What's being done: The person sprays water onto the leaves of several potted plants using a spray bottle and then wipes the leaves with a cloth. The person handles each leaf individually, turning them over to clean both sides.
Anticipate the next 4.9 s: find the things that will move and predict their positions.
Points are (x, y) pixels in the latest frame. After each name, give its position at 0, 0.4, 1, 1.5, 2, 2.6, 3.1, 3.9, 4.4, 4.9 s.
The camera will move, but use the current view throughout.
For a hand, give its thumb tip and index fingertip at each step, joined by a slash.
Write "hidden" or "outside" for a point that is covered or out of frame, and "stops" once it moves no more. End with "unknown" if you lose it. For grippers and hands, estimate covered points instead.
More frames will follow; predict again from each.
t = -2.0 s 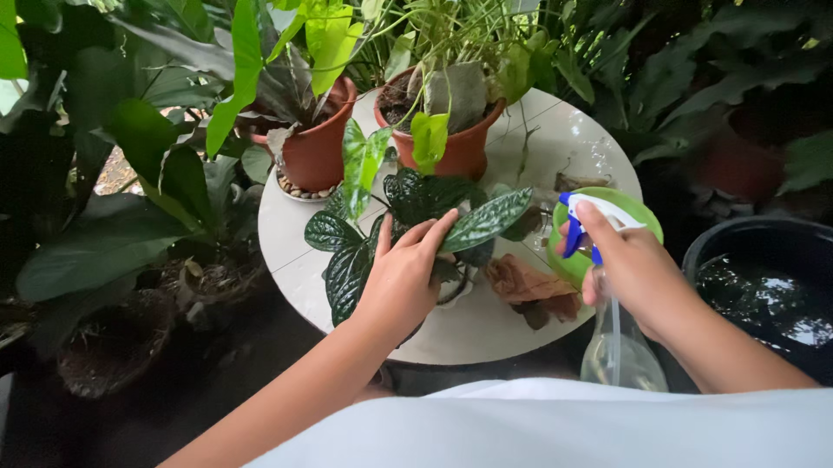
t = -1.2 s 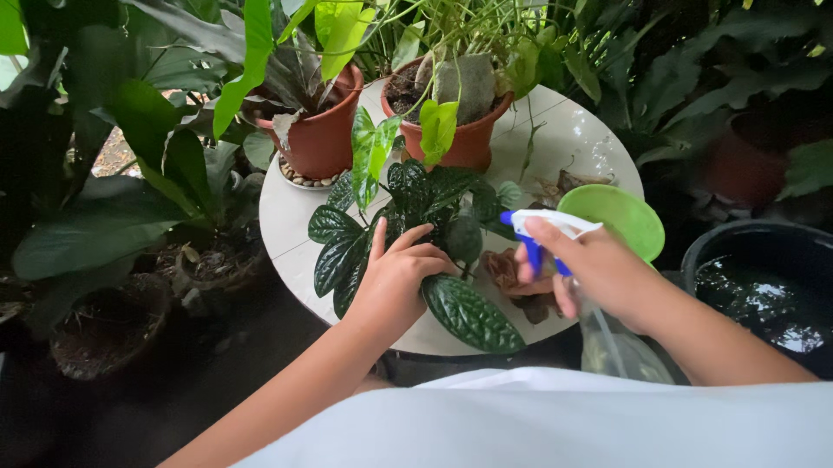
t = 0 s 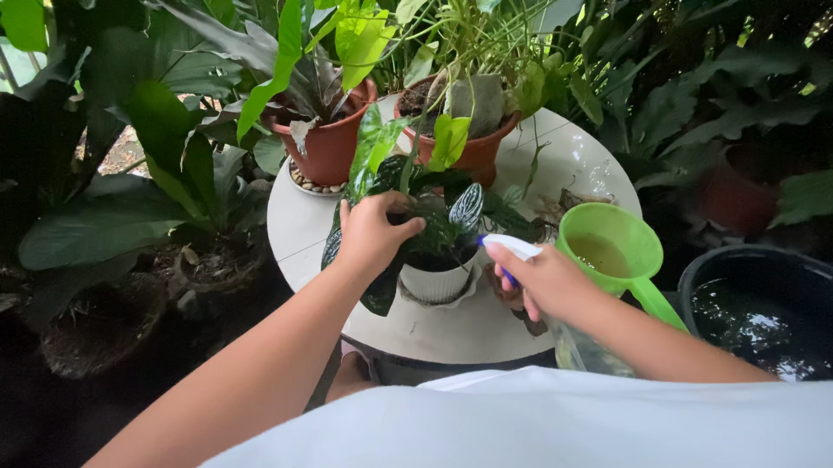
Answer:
clear spray bottle with white and blue trigger: (560, 317) (552, 323) (548, 275) (540, 284) stops
left hand: (422, 226)/(410, 210) (424, 217)/(407, 207) (419, 217)/(399, 196) (419, 219)/(397, 201) (421, 224)/(400, 204) (420, 229)/(401, 212) (415, 224)/(395, 211) (410, 227)/(392, 214) (411, 228)/(391, 214) (406, 230)/(387, 219)
right hand: (493, 251)/(505, 282) (480, 272)/(489, 297) (532, 221)/(533, 210) (521, 294)/(575, 232) (485, 309)/(474, 300) (465, 268)/(466, 256) (472, 251)/(474, 248) (466, 263)/(471, 249) (458, 258)/(461, 254) (471, 251)/(470, 246)

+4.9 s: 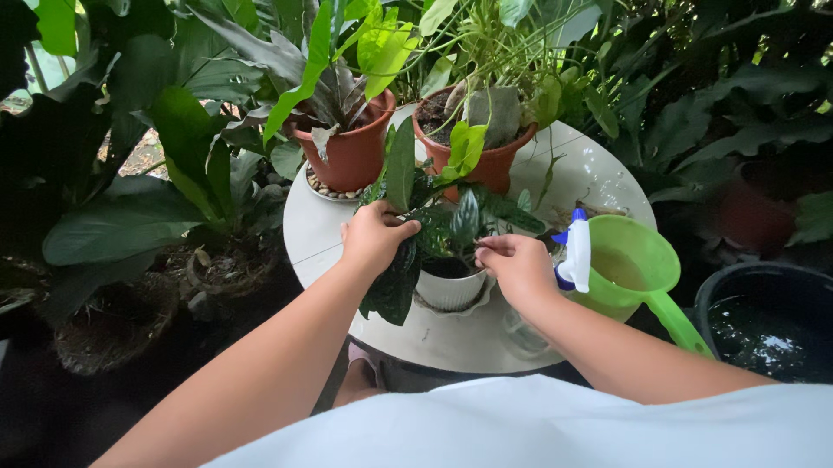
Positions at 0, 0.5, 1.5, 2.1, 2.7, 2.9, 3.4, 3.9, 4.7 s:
clear spray bottle with white and blue trigger: (553, 291) (553, 291) (553, 291) (553, 291) (553, 291) (562, 294) (577, 290) (595, 311) (580, 314)
small dead leaf scrap: (478, 243) (474, 236) (575, 207) (545, 219) hidden hidden hidden hidden hidden
left hand: (418, 228)/(400, 216) (426, 231)/(411, 217) (532, 223)/(536, 200) (506, 222)/(511, 213) (457, 246)/(464, 193) (445, 250)/(451, 213) (463, 255)/(484, 239) (456, 227)/(442, 210) (444, 222)/(434, 206)
right hand: (480, 252)/(479, 248) (478, 248)/(477, 238) (579, 216)/(574, 213) (541, 223)/(549, 217) (559, 286)/(548, 258) (547, 317)/(542, 273) (551, 271)/(551, 221) (530, 289)/(524, 283) (523, 292)/(528, 291)

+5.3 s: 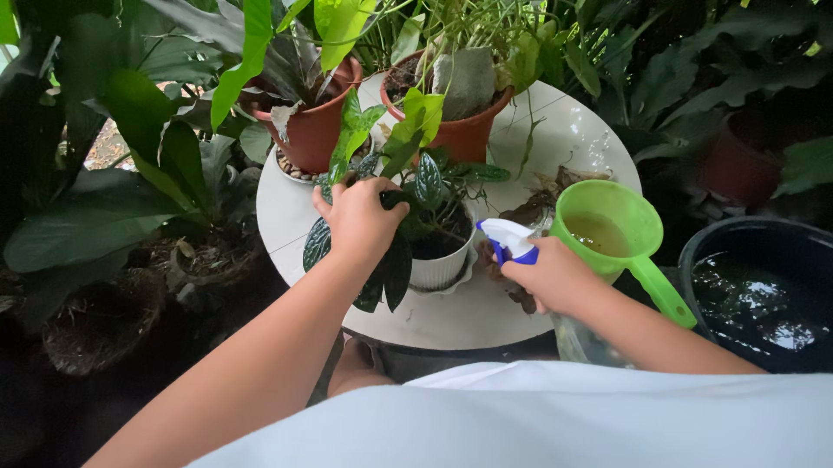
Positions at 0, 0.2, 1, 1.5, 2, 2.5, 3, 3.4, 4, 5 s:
clear spray bottle with white and blue trigger: (553, 296) (558, 292) (555, 287) (545, 290) (558, 302) (554, 331) (489, 342) (484, 357) (448, 304) (484, 176)
left hand: (408, 210)/(395, 195) (408, 211)/(396, 195) (409, 213)/(397, 196) (428, 227)/(419, 206) (438, 257)/(463, 214) (425, 251)/(435, 210) (285, 257)/(276, 227) (272, 268)/(252, 238) (318, 218)/(320, 188) (407, 143)/(415, 131)
right hand: (502, 267)/(509, 271) (509, 264)/(523, 278) (506, 260)/(505, 258) (495, 255)/(490, 257) (502, 276)/(484, 262) (502, 279)/(508, 274) (450, 280)/(438, 257) (441, 285)/(444, 274) (424, 254)/(411, 219) (467, 173)/(474, 178)

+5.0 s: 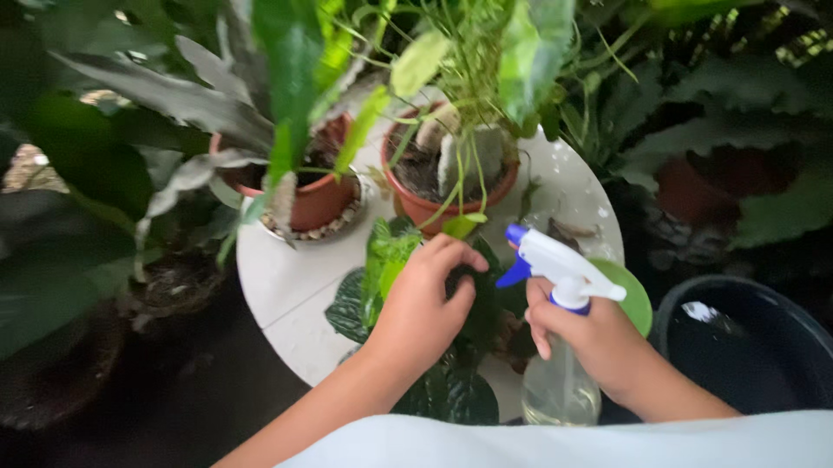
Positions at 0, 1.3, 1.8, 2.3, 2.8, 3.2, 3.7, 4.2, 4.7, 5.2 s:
clear spray bottle with white and blue trigger: (564, 338) (446, 286) (427, 285) (477, 276) (516, 282) (497, 274) (433, 269) (352, 287) (147, 332) outside
green plastic water dipper: (614, 302) (614, 302) (614, 302) (614, 302) (614, 302) (582, 333) (573, 320) (530, 276) (370, 272) (199, 283)
orange-brown cloth: hidden hidden (500, 335) (553, 271) (586, 320) (571, 296) (505, 287) (443, 290) (249, 319) (46, 398)
left hand: (469, 284)/(477, 269) (460, 269)/(456, 285) (443, 273)/(440, 290) (526, 282)/(512, 259) (555, 280)/(548, 277) (544, 266)/(532, 274) (466, 266)/(454, 270) (388, 278)/(391, 281) (183, 319)/(201, 317) outside
right hand: (533, 313)/(540, 317) (509, 364)/(515, 334) (517, 326)/(514, 309) (563, 250)/(550, 245) (616, 290)/(590, 296) (602, 364)/(616, 383) (584, 358)/(574, 380) (550, 322)/(549, 363) (407, 311)/(427, 348) (239, 307)/(268, 338)

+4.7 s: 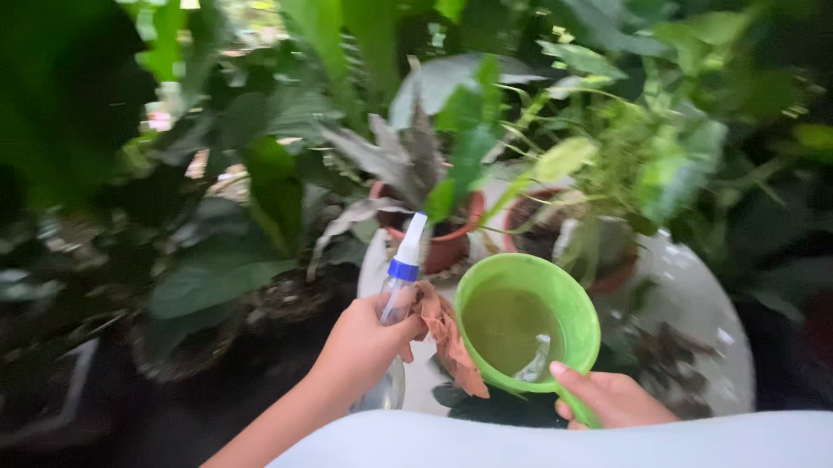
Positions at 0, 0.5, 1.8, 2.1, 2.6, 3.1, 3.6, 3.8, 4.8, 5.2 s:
clear spray bottle with white and blue trigger: (391, 325) (228, 372) (242, 284) (293, 266) (289, 262) (296, 281) (311, 291) (317, 297) (294, 268) (293, 265)
green plastic water dipper: (526, 324) (334, 299) (306, 269) (316, 246) (352, 272) (369, 282) (218, 193) stops
orange-brown cloth: (446, 337) (292, 351) (278, 267) (326, 250) (312, 263) (305, 293) (328, 323) (361, 348) (419, 377) (412, 377)
left hand: (422, 324)/(421, 325) (259, 354)/(268, 354) (264, 268)/(277, 248) (313, 258)/(316, 254) (301, 268)/(312, 251) (299, 294)/(319, 273) (316, 303)/(337, 281) (316, 312)/(333, 297) (301, 281)/(312, 275) (310, 262)/(310, 272)
right hand: (556, 369)/(566, 408) (423, 322)/(437, 354) (404, 318)/(411, 347) (397, 320)/(400, 335) (417, 350)/(413, 372) (431, 356)/(442, 367) (356, 308)/(352, 303) (375, 334)/(361, 331) (455, 393)/(456, 393) (434, 372)/(436, 371)

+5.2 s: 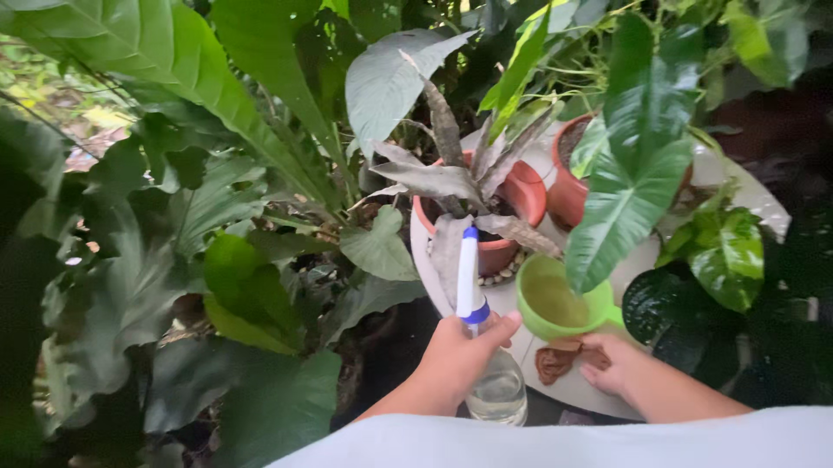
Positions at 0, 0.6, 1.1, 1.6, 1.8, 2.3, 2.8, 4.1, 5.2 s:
clear spray bottle with white and blue trigger: (484, 341) (487, 309) (537, 274) (541, 319) (547, 339) (545, 365) (543, 378) (527, 341) (536, 327)
orange-brown cloth: (568, 359) (547, 361) (518, 364) stops
left hand: (512, 321)/(507, 333) (513, 270)/(511, 270) (485, 283)/(481, 248) (416, 298)/(438, 300) (426, 290)/(447, 291) (445, 296)/(453, 298) (446, 297)/(449, 291) (427, 313)/(433, 308) (438, 317)/(438, 316)
right hand: (582, 339)/(579, 337) (509, 356)/(494, 272) (516, 252)/(524, 219) (483, 306)/(477, 271) (480, 292)/(480, 312) (474, 326)/(487, 353) (472, 336)/(498, 365) (461, 271)/(478, 295) (471, 245)/(478, 267)

